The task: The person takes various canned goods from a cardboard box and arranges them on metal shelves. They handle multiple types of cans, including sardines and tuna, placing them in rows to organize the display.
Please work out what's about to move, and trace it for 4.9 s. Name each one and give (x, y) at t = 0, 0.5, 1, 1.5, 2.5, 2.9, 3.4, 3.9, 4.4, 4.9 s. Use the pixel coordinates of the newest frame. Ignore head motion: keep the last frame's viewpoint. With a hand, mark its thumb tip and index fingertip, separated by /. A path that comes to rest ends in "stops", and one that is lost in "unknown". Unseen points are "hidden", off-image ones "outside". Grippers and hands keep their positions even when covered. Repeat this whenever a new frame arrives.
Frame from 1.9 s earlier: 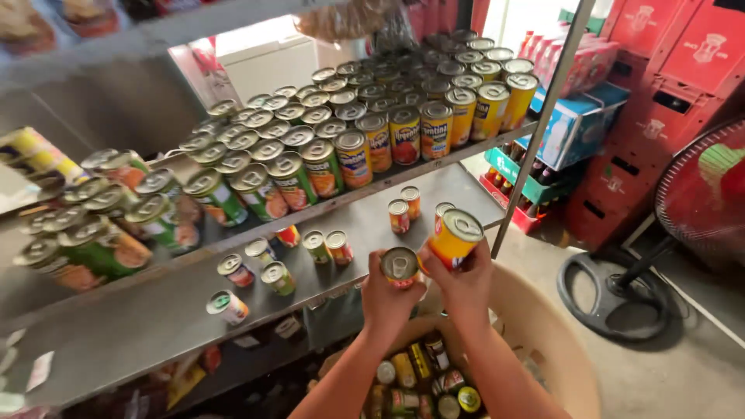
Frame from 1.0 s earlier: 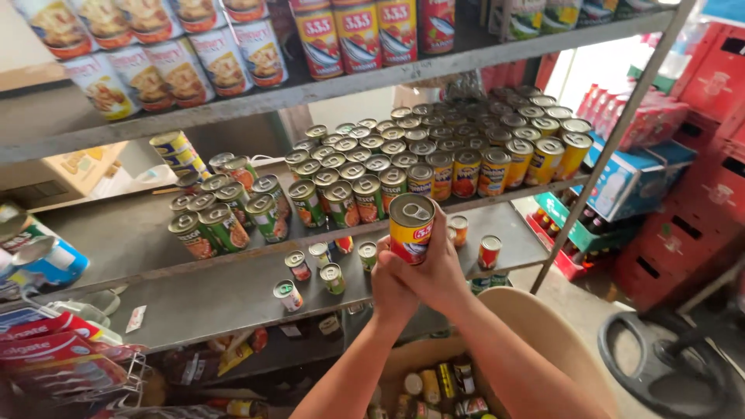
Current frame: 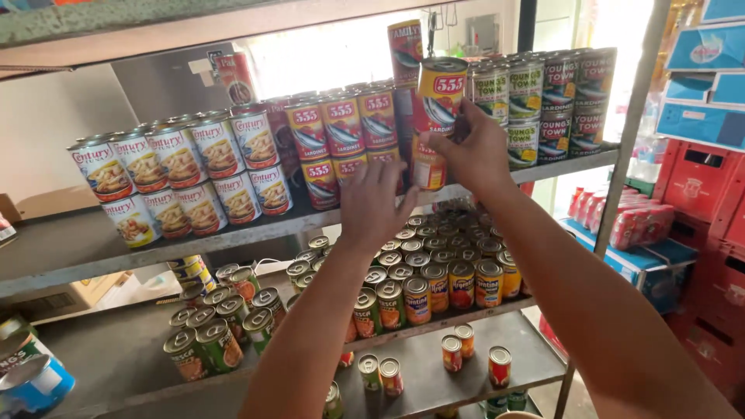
yellow 555 sardines can: (441, 98) (427, 112) (419, 116) (418, 118) hidden hidden hidden hidden hidden hidden
left hand: (422, 188)/(399, 158) (416, 200)/(406, 195) (415, 202)/(408, 186) (411, 203)/(401, 196) outside outside outside outside outside outside
right hand: (422, 138)/(442, 113) (415, 146)/(430, 119) (411, 146)/(428, 125) (428, 173)/(447, 149) outside outside outside outside outside outside

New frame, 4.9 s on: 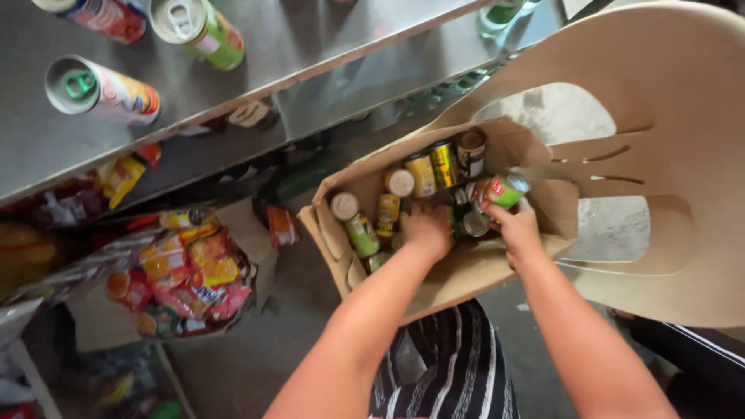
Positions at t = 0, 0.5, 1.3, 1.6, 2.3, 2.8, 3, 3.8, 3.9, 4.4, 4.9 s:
green 555 sardines can: (502, 193) (502, 192) outside outside outside outside outside outside outside outside outside
left hand: (438, 232)/(436, 216) (463, 236)/(452, 206) outside outside outside outside outside outside outside outside outside
right hand: (485, 203)/(496, 189) (493, 205)/(494, 187) outside outside outside outside outside outside outside outside outside

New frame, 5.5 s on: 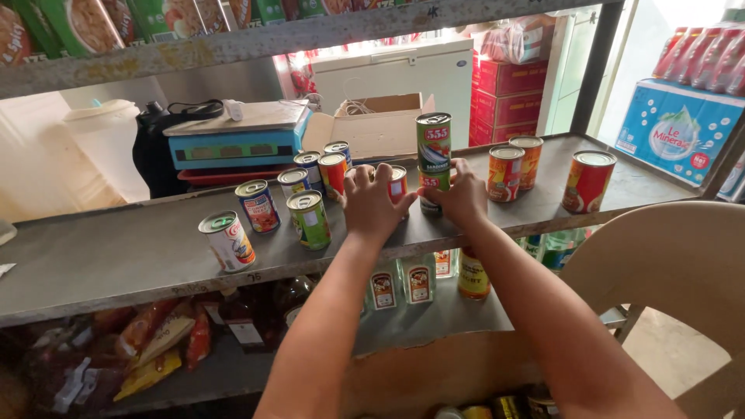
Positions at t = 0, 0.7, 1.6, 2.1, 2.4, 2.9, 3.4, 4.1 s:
green 555 sardines can: (434, 143) (420, 133) (416, 137) stops
green 555 sardines can: (433, 192) (420, 179) (415, 176) stops
red Lucky 7 can: (504, 172) (504, 172) (465, 195) (438, 201) (438, 199) (423, 208) (388, 210) (353, 205)
orange-red Lucky 7 can: (525, 162) (525, 162) (487, 174) (442, 186) (442, 186) (442, 186) (382, 187) (359, 187)
wider red Lucky 7 can: (588, 180) (588, 180) (588, 180) (567, 193) (524, 189) (460, 206) (418, 218) (385, 219)
red and yellow can: (396, 186) (392, 187) (396, 186) hidden hidden hidden hidden (343, 184)
light green pull-tab can: hidden (354, 177) (354, 180) (351, 189) (351, 189) (351, 189) (341, 186) (322, 184)
left hand: (414, 197)/(390, 173) (400, 197)/(386, 176) (404, 204)/(395, 178) (432, 218)/(417, 175) (436, 219)/(419, 172) (434, 225)/(413, 173) (400, 227)/(379, 182) (369, 219)/(349, 179)
right hand: (419, 193)/(449, 167) (418, 190)/(441, 162) (450, 208)/(471, 156) (554, 166)/(578, 122) (512, 187)/(517, 140) (449, 202)/(439, 172) (401, 215)/(412, 171) (369, 224)/(390, 175)

